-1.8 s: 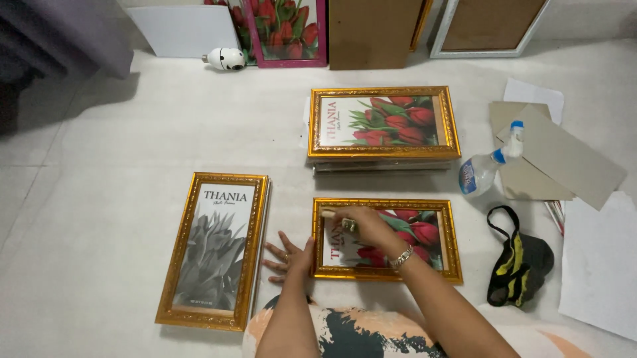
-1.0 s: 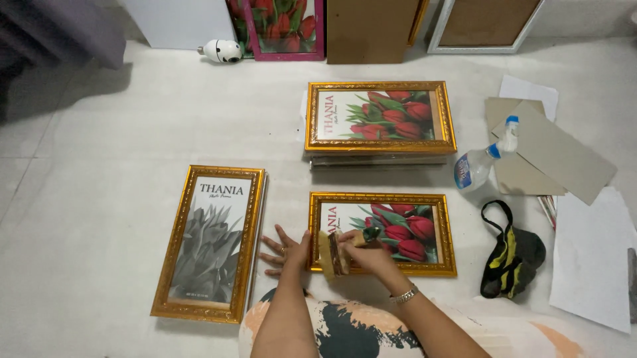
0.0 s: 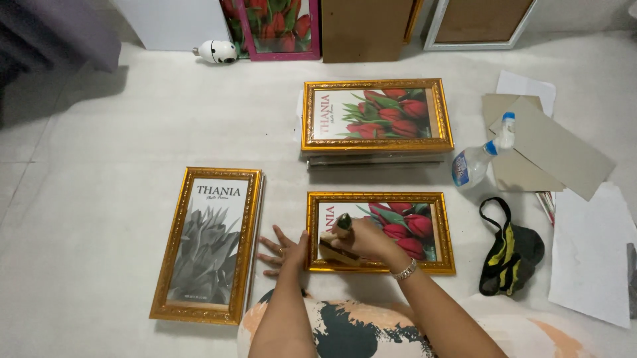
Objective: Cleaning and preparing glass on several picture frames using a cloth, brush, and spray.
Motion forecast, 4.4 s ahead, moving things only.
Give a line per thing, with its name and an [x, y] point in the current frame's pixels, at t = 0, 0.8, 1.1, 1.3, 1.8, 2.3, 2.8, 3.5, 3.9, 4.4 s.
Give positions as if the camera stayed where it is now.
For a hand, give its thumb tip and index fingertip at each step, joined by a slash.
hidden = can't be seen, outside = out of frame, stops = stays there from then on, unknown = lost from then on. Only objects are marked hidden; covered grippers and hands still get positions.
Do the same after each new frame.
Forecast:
wide paintbrush with green-tipped wooden handle: [340, 242] [414, 229] [336, 243] [382, 243] [428, 245] [415, 220] [436, 195] [411, 208] [388, 199] [362, 222]
right hand: [335, 244]/[337, 235] [422, 238]/[415, 222] [340, 250]/[338, 241] [378, 248]/[376, 242] [424, 246]/[419, 240] [414, 218]/[415, 216] [431, 187]/[435, 179] [404, 205]/[410, 204] [384, 197]/[387, 190] [353, 223]/[357, 216]

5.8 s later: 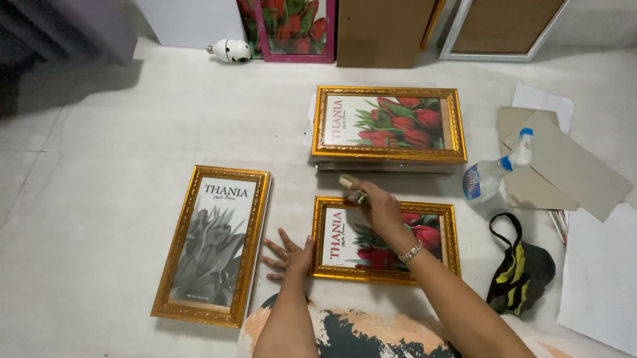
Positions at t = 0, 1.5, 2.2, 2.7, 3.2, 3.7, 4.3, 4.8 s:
wide paintbrush with green-tipped wooden handle: [354, 193] [339, 223] [375, 246] [412, 212] [441, 197] [435, 222] [434, 251] [436, 251]
left hand: [308, 235]/[278, 231] [300, 229]/[279, 232] [323, 237]/[279, 231] stops
right hand: [355, 206]/[351, 187] [336, 221]/[337, 212] [373, 243]/[370, 234] [407, 210]/[410, 207] [437, 202]/[438, 196] [440, 217]/[440, 217] [436, 238]/[434, 235] [435, 241]/[433, 239]

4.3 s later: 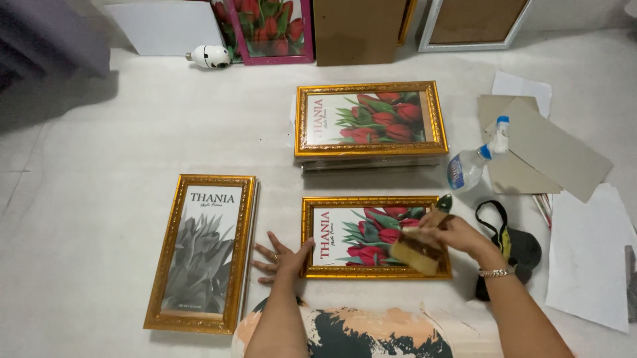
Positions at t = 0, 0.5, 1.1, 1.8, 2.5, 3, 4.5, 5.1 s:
wide paintbrush with green-tipped wooden handle: [422, 244] [423, 244] [383, 237] [377, 249] [424, 202] [321, 223] [317, 207] [423, 203]
left hand: [313, 236]/[268, 234] [312, 237]/[268, 234] [306, 235]/[267, 235] [291, 233]/[268, 237] [308, 238]/[267, 236] [309, 237]/[266, 235] [288, 233]/[267, 237] [292, 233]/[267, 237]
right hand: [422, 231]/[421, 228] [421, 234]/[420, 232] [384, 240]/[387, 224] [379, 256]/[377, 243] [431, 209]/[423, 196] [334, 230]/[321, 217] [312, 206]/[317, 196] [412, 204]/[422, 197]

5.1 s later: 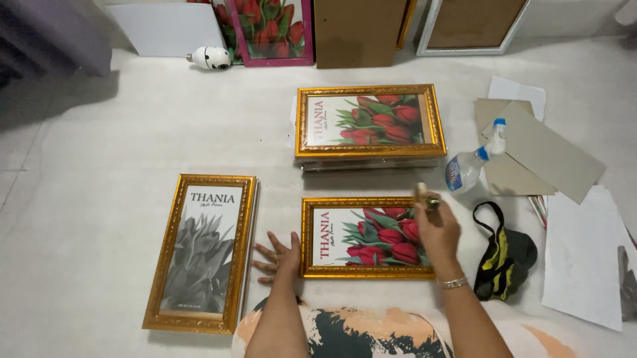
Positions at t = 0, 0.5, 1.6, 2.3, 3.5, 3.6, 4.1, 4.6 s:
wide paintbrush with green-tipped wooden handle: [425, 202] [367, 223] [447, 236] [389, 249] [443, 214] [410, 208] [367, 213] [353, 205]
right hand: [413, 203]/[424, 196] [365, 222]/[371, 223] [448, 243]/[454, 238] [388, 252]/[397, 249] [440, 223]/[443, 207] [402, 209]/[412, 206] [361, 214]/[371, 211] [352, 206]/[357, 196]

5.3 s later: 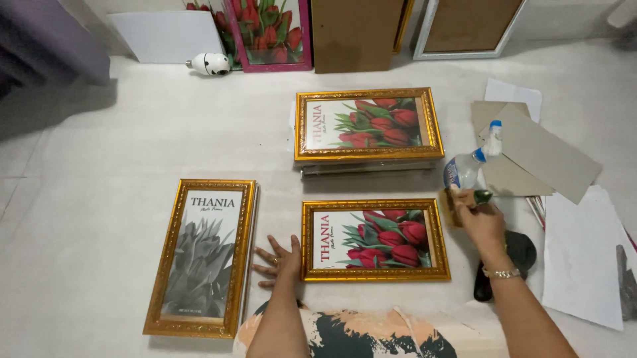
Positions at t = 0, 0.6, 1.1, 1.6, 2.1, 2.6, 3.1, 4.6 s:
wide paintbrush with green-tipped wooden handle: [461, 202] [443, 191] [399, 208] [360, 230] [336, 240] [326, 251] [323, 216] [322, 237]
right hand: [454, 208]/[467, 209] [440, 196]/[444, 197] [395, 205]/[400, 203] [358, 229]/[361, 222] [334, 240]/[337, 236] [324, 248]/[324, 244] [316, 220]/[325, 214] [324, 236]/[329, 226]

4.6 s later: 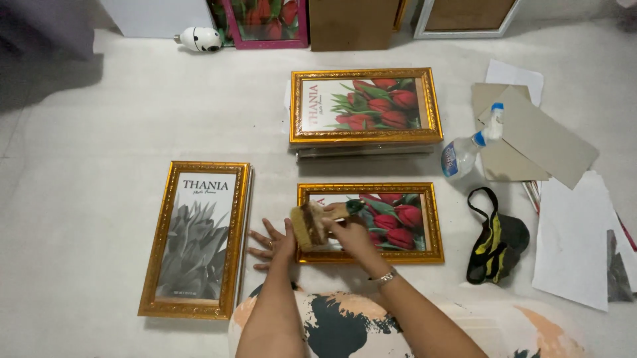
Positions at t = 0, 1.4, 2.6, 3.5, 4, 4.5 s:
wide paintbrush with green-tipped wooden handle: [320, 221] [455, 243] [484, 202] [476, 210] stops
clear spray bottle with blue and white nozzle: [466, 152] [466, 152] [466, 152] [469, 183] [482, 249] [399, 247]
right hand: [322, 220]/[327, 210] [445, 241]/[449, 227] [471, 217]/[457, 212] [481, 158]/[488, 142] [424, 228]/[435, 224] [358, 232]/[365, 222]

